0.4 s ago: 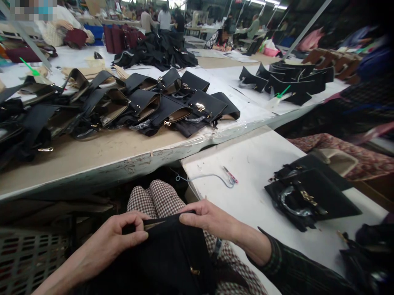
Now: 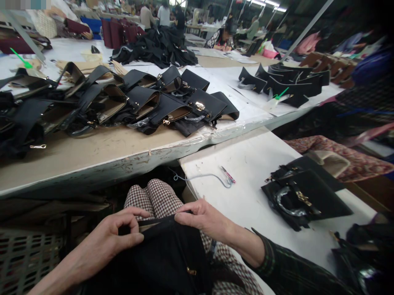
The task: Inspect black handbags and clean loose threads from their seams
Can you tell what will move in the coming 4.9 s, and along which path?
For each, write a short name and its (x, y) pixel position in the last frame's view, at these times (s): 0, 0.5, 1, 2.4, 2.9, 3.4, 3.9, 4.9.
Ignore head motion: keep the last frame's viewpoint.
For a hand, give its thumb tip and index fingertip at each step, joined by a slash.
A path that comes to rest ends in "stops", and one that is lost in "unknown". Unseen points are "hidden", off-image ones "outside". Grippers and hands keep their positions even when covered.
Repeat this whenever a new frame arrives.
black handbag with gold hardware: (161, 258) (158, 262) (160, 263) (172, 253) (170, 248) stops
left hand: (144, 234)/(133, 243) (142, 228)/(129, 237) (145, 225)/(136, 232) (152, 219)/(148, 220) (141, 232)/(142, 222) (139, 235)/(142, 225) (140, 234)/(143, 225) (138, 216)/(130, 229)
right hand: (177, 217)/(173, 226) (178, 215)/(178, 225) (178, 217)/(182, 228) (171, 217)/(168, 222) (159, 219)/(159, 219) (154, 216)/(146, 213) (145, 221)/(144, 216) (153, 230)/(155, 225)

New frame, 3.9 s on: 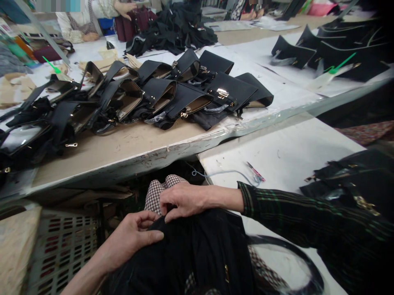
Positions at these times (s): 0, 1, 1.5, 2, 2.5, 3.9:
left hand: (164, 235)/(165, 224) (160, 217)/(154, 229) (167, 220)/(166, 226) (168, 226)/(171, 223) (163, 224)/(163, 232) (176, 236)/(182, 225)
right hand: (168, 222)/(166, 216) (176, 232)/(177, 226) (172, 217)/(176, 216) (172, 217)/(177, 215) (170, 223)/(173, 223) (200, 221)/(183, 220)

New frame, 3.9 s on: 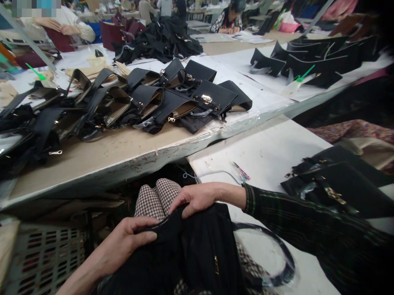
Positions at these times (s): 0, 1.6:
black handbag with gold hardware: (182, 252) (174, 271)
left hand: (160, 237)/(168, 225) (153, 239)/(155, 245)
right hand: (185, 220)/(169, 220) (166, 234)/(165, 231)

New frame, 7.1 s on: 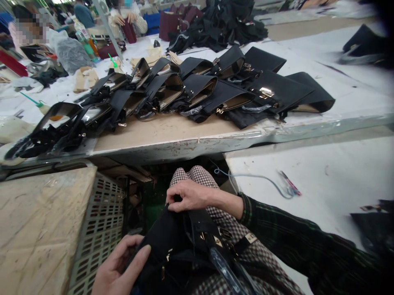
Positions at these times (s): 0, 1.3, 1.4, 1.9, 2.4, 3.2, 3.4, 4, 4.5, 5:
black handbag with gold hardware: (177, 250) (175, 259) (175, 258) (173, 262) (173, 266) (175, 267) (176, 267) (178, 265) (176, 270) (179, 273)
left hand: (149, 248)/(146, 244) (141, 251)/(135, 241) (141, 254)/(133, 248) (141, 259)/(134, 255) (139, 257)/(130, 262) (141, 259)/(142, 250) (142, 259)/(142, 252) (143, 258)/(139, 250) (140, 260)/(135, 267) (142, 267)/(144, 256)
right hand: (172, 209)/(173, 207) (174, 213)/(173, 207) (174, 218)/(168, 209) (165, 240)/(166, 226) (174, 243)/(179, 235) (177, 241)/(181, 234) (178, 240)/(183, 233) (180, 250)/(185, 246) (185, 252)/(188, 248) (189, 262)/(187, 258)

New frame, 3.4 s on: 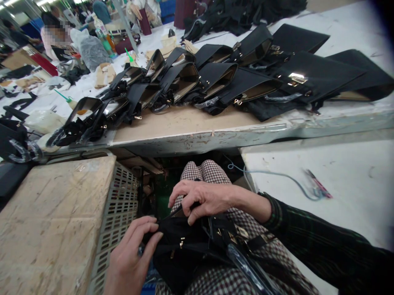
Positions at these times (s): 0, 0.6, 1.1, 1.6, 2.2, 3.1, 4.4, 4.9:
black handbag with gold hardware: (188, 247) (190, 246) (188, 250) (191, 253) (190, 258) (193, 262) (193, 252) (188, 251)
left hand: (157, 236)/(157, 231) (158, 237)/(154, 230) (155, 238)/(151, 242) (158, 243)/(159, 235) (160, 258)/(164, 256) (159, 272)/(165, 257) (162, 246)/(152, 235) (161, 247)/(151, 240)
right hand: (190, 224)/(195, 219) (192, 233)/(197, 231) (197, 236)/(200, 232) (201, 245)/(199, 241) (189, 253)/(202, 248) (171, 247)/(171, 248) (189, 227)/(192, 221) (180, 212)/(186, 210)

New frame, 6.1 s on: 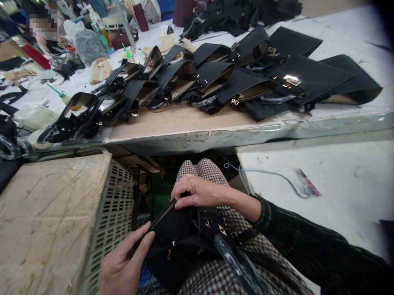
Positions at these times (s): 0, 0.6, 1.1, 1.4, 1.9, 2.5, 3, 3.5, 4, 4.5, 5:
black handbag with gold hardware: (182, 239) (182, 243) (185, 242) (187, 238) (194, 229) (190, 227) (190, 235) (185, 241) (189, 236) (218, 242) (227, 224)
left hand: (151, 238)/(149, 226) (156, 227)/(155, 232) (163, 222)/(162, 225) (167, 218)/(166, 224) unknown
right hand: (176, 209)/(181, 207) (175, 207)/(182, 204) (178, 207)/(185, 205) (181, 205)/(187, 203) (189, 194)/(192, 195) (188, 192)/(191, 194) (189, 195)/(192, 197) (187, 197)/(190, 199) (198, 248)/(196, 198) (275, 248)/(246, 190) (261, 219)/(244, 187)

